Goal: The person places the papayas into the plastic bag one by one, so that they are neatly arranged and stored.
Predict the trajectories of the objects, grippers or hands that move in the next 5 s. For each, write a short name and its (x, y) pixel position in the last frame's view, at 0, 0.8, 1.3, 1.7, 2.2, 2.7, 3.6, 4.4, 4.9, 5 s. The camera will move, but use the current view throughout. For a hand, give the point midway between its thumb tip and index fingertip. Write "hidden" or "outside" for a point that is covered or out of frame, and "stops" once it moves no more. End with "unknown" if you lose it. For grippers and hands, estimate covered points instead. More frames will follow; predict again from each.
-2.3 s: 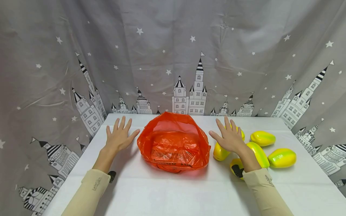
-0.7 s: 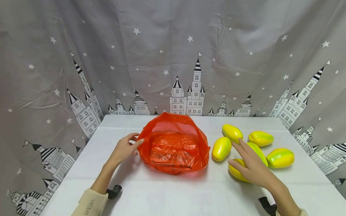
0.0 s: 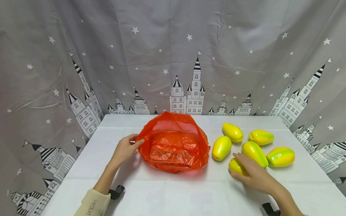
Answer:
yellow-green papaya: (240, 168) (241, 169) (241, 170) (240, 170) (241, 170) (241, 168) (227, 152) (209, 145) (188, 139) (183, 138)
right hand: (225, 162) (227, 166) (229, 167) (229, 167) (229, 167) (230, 166) (219, 151) (200, 145) (179, 139) (174, 138)

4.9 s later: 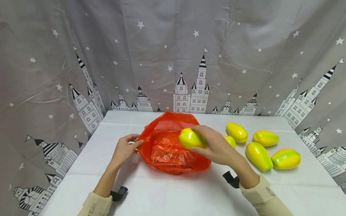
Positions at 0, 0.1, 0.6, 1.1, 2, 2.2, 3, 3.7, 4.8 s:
yellow-green papaya: (193, 139) (189, 138) (168, 131) (165, 130) (163, 133) stops
right hand: (183, 139) (178, 137) (159, 131) (156, 128) (155, 131) (155, 131) (155, 128) (157, 134) (181, 137)

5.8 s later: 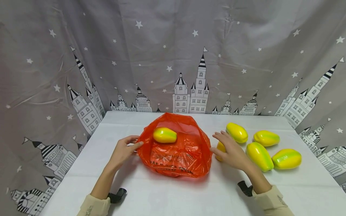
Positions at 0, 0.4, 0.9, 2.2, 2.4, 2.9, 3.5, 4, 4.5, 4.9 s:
right hand: (205, 142) (211, 145) (212, 148) (216, 150) (216, 150) (215, 150) (217, 149) (218, 148) stops

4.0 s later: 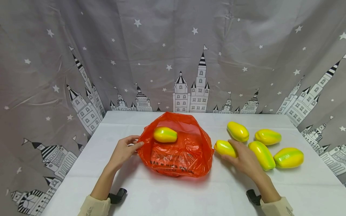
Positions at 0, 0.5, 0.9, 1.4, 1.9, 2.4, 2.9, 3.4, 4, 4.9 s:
yellow-green papaya: (226, 149) (227, 149) (229, 148) (229, 147) (228, 145) (225, 146) (222, 147) (212, 146) (198, 148) (182, 147)
right hand: (219, 147) (220, 147) (220, 146) (220, 145) (220, 142) (216, 143) (212, 145) (202, 145) (189, 146) (172, 144)

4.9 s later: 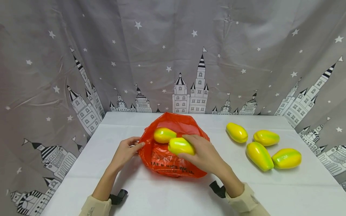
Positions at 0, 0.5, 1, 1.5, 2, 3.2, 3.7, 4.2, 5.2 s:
yellow-green papaya: (182, 147) (169, 140) (164, 141) (163, 141) (164, 143) stops
right hand: (172, 144) (161, 138) (156, 139) (157, 139) (157, 140) (155, 139) (156, 141) (157, 140) (162, 144)

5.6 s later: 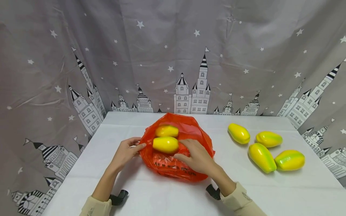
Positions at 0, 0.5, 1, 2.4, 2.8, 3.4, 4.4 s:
right hand: (170, 148) (178, 152) (193, 159) (234, 163) (242, 160) (251, 152) (246, 150)

